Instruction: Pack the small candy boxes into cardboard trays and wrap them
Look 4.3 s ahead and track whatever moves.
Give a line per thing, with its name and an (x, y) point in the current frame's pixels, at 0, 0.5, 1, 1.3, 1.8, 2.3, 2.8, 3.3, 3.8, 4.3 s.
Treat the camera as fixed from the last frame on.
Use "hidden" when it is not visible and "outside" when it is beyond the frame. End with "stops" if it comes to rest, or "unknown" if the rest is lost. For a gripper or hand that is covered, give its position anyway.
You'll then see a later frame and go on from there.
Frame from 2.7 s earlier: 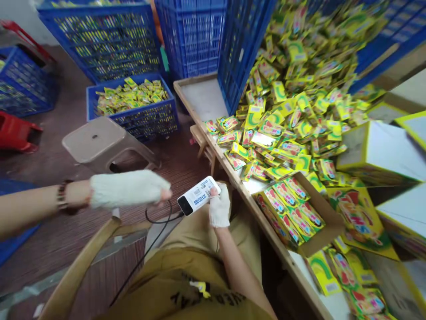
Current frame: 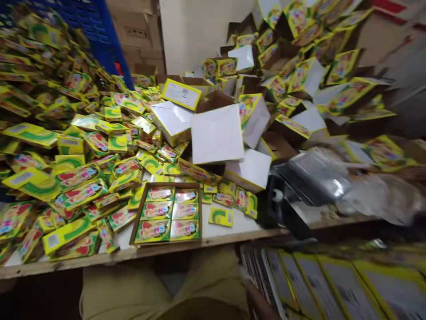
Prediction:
small yellow-green candy box: (221, 216) (220, 218) (202, 228) (186, 213) (181, 231) (180, 236) stops
small yellow-green candy box: (106, 235) (106, 235) (106, 235) (106, 235) (122, 229) (140, 223) (180, 208) (181, 215) stops
small yellow-green candy box: hidden hidden hidden hidden hidden hidden hidden (128, 200) (174, 196) (182, 195)

